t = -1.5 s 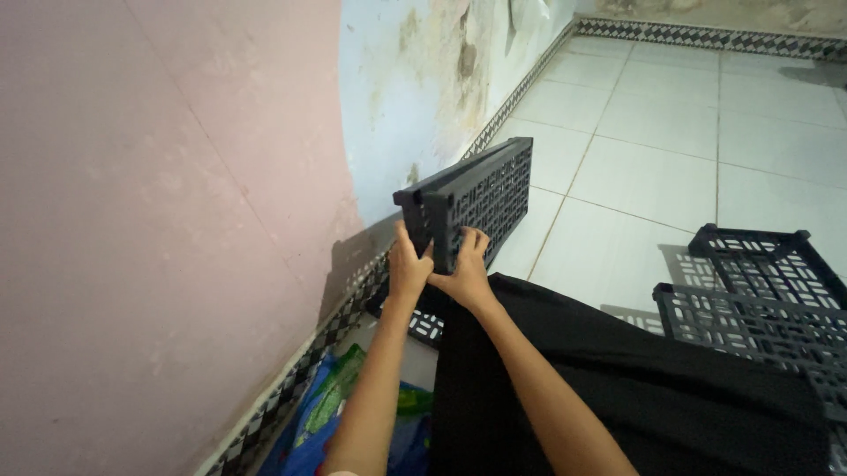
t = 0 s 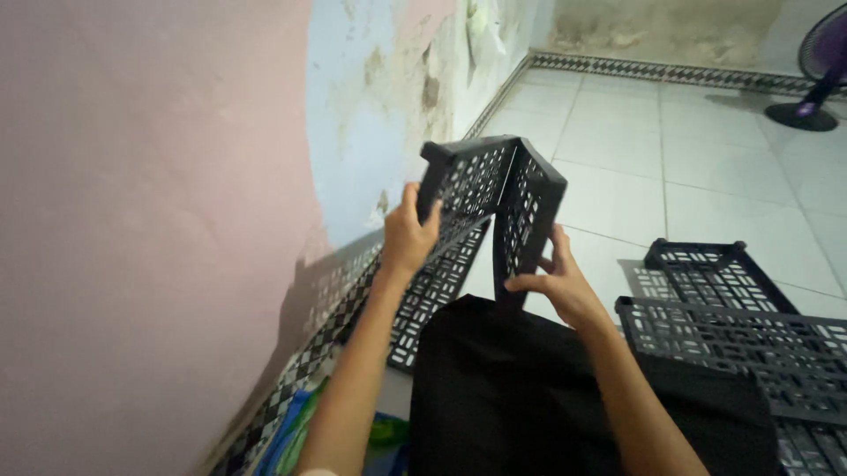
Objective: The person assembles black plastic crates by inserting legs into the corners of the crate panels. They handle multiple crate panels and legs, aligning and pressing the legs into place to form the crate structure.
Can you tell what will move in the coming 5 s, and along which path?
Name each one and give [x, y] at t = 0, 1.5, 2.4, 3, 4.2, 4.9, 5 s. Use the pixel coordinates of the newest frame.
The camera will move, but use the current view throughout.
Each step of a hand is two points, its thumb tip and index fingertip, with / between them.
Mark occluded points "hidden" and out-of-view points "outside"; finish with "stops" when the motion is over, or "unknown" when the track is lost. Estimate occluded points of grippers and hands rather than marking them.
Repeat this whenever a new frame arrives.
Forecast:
black perforated plastic crate panel: [466, 192] [565, 283] [588, 276] [538, 278] [638, 316] [629, 315] [626, 322]
black perforated plastic crate panel: [527, 218] [615, 347] [636, 351] [654, 386] [665, 414] [653, 417] [659, 431]
left hand: [440, 202]/[426, 190] [384, 292]/[378, 268] [382, 232]/[378, 231] [391, 224]/[382, 222] outside outside outside
right hand: [507, 287]/[539, 216] outside outside outside outside outside outside

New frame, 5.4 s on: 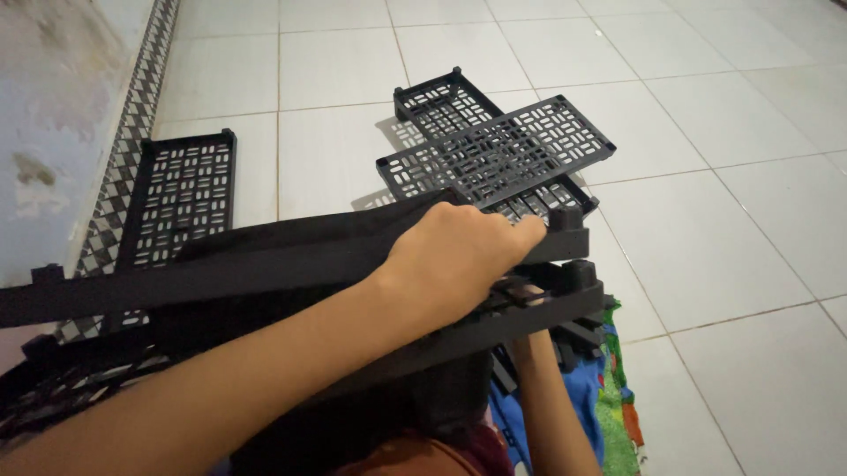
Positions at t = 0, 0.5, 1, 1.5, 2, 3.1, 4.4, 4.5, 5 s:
black perforated plastic crate panel: [285, 275] [282, 247] [284, 242] [432, 53] [276, 159] [207, 199] stops
black perforated plastic crate panel: [324, 377] [329, 379] [327, 383] [323, 359] [322, 377] [312, 396] [295, 303] [296, 307] [277, 300]
left hand: [498, 256]/[515, 238] [491, 256]/[518, 238] [486, 256]/[513, 237] [398, 91]/[383, 18] [284, 167]/[261, 139] [164, 276]/[166, 283] [340, 238]/[336, 204] [349, 243]/[342, 208] [341, 237]/[332, 207]
right hand: [524, 262]/[523, 244] [510, 265]/[504, 244] [508, 263]/[499, 239] [504, 258]/[500, 257] [510, 260]/[501, 254] [504, 272]/[495, 280] [514, 290]/[494, 301] [512, 293]/[493, 306] [520, 341]/[520, 338]

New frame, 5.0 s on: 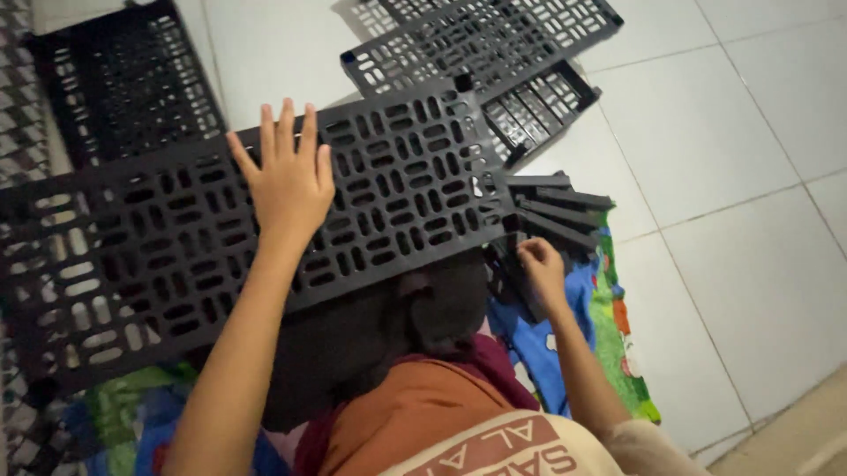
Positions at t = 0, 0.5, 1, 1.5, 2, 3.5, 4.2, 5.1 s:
black perforated plastic crate panel: [258, 231] [263, 233] [267, 234] [268, 234] [269, 234] [237, 213] outside [272, 292]
short black square plastic leg: hidden hidden [515, 237] [517, 236] [518, 235] [545, 178] [665, 53] [506, 169]
left hand: [326, 150]/[310, 110] [361, 187]/[346, 139] [433, 280]/[397, 189] [433, 278]/[399, 191] [434, 278]/[400, 192] [395, 220]/[431, 162] outside [422, 184]/[413, 182]
right hand: [521, 250]/[521, 247] [487, 239]/[483, 223] [523, 231]/[522, 213] [505, 237]/[506, 217] [513, 235]/[512, 207] [524, 185]/[562, 131] [633, 44]/outside [497, 135]/[497, 168]

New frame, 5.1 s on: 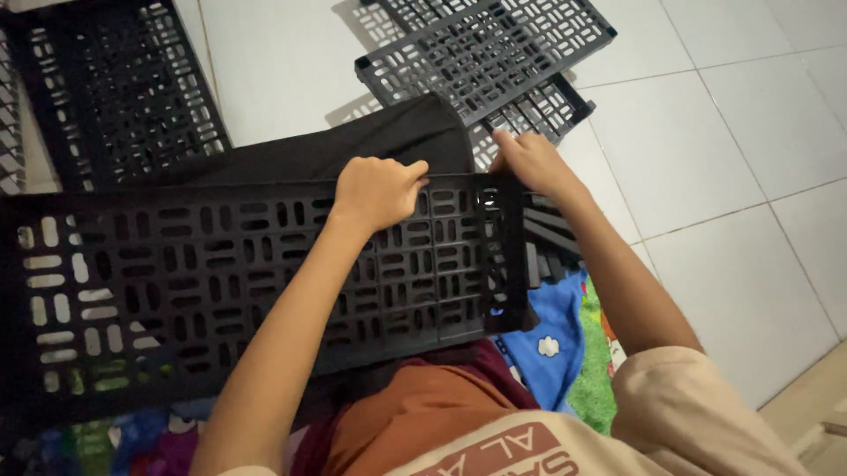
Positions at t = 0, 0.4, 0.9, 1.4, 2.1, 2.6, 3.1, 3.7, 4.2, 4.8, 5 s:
black perforated plastic crate panel: [265, 291] [267, 289] [282, 281] [301, 270] [306, 271] [297, 273] [291, 268] [312, 259] [329, 234] [299, 238] [292, 245]
short black square plastic leg: [506, 169] [503, 169] [530, 173] [532, 168] [528, 161] [530, 166] [535, 166] [532, 158] [522, 113] [462, 92] [462, 102]
short black square plastic leg: hidden hidden hidden hidden hidden hidden hidden hidden [600, 167] [523, 261] [518, 256]
short black square plastic leg: hidden hidden hidden hidden hidden hidden hidden hidden [610, 199] [564, 250] [548, 268]
left hand: [423, 182]/[414, 180] [424, 182]/[413, 181] [428, 179]/[412, 180] [431, 170]/[414, 172] [428, 165]/[413, 171] [430, 170]/[415, 173] [431, 168]/[416, 173] [430, 161]/[418, 165] [411, 135]/[396, 130] [443, 173]/[410, 114] [483, 224]/[485, 176]
right hand: [499, 134]/[497, 168] [498, 147]/[493, 167] [501, 176]/[501, 178] [467, 227]/[465, 213] [478, 236]/[483, 220] [433, 216]/[431, 205] [447, 189]/[451, 177] [482, 171]/[491, 167] [597, 178]/[603, 151] [515, 276]/[534, 251] [515, 269]/[526, 243]

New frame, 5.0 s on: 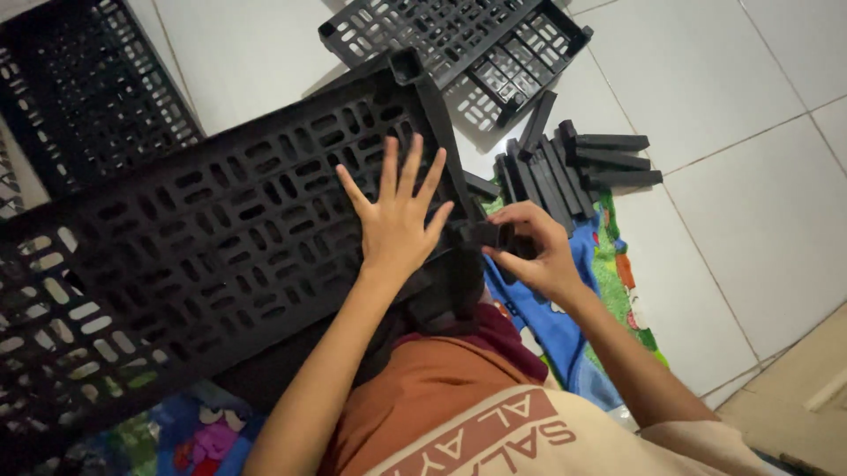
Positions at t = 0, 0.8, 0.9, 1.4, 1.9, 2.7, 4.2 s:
black perforated plastic crate panel: [232, 254] [211, 259] [213, 258] [218, 260] [217, 268] [185, 283] [248, 213]
short black square plastic leg: [405, 65] [404, 67] [405, 67] [408, 69] [409, 70] [402, 84] outside
short black square plastic leg: [490, 235] [477, 237] [478, 237] [456, 232] [457, 236] [460, 242] outside
short black square plastic leg: [524, 246] [534, 211] [525, 190] hidden hidden [401, 206] [200, 257]
left hand: [450, 203]/[443, 149] [442, 203]/[438, 152] [442, 201]/[438, 152] [434, 198]/[440, 151] [430, 196]/[441, 153] [400, 224]/[395, 190] [196, 271]/[172, 242]
right hand: [489, 250]/[497, 220] [517, 173]/[519, 172] [486, 185]/[508, 169] [426, 201]/[427, 188] [427, 205]/[432, 194] [445, 250]/[475, 196] [330, 230]/[338, 166]

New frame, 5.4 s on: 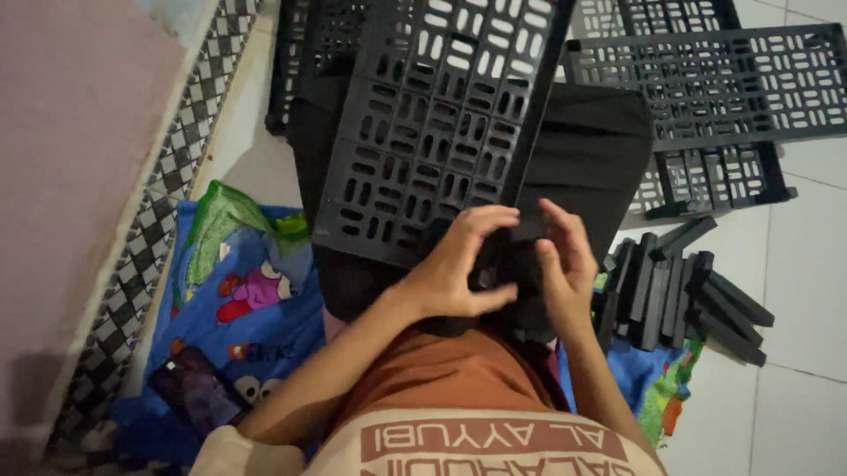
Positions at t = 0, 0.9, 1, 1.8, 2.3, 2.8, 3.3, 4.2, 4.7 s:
black perforated plastic crate panel: [450, 99] [508, 85] [508, 85] [510, 74] [503, 80] [503, 89] [516, 91] [496, 80] [502, 87]
short black square plastic leg: [500, 251] [642, 244] [669, 242] [642, 214] [640, 195] [637, 193] [645, 208] [705, 187] [703, 188]
short black square plastic leg: hidden hidden hidden hidden hidden hidden hidden [642, 280] [606, 289]
left hand: [507, 291]/[505, 223] [600, 237]/[613, 187] [612, 227]/[621, 178] [616, 226]/[619, 197] [613, 226]/[623, 197] [621, 221]/[625, 202] [632, 222]/[631, 187] [629, 254]/[670, 180] [621, 249]/[645, 203]
right hand: [537, 239]/[544, 205] [631, 260]/[664, 232] [658, 256]/[689, 229] [692, 175]/[676, 156] [636, 145]/[641, 159] [642, 142]/[642, 157] [635, 292]/[627, 274] [654, 298]/[666, 283] [595, 305]/[620, 279]

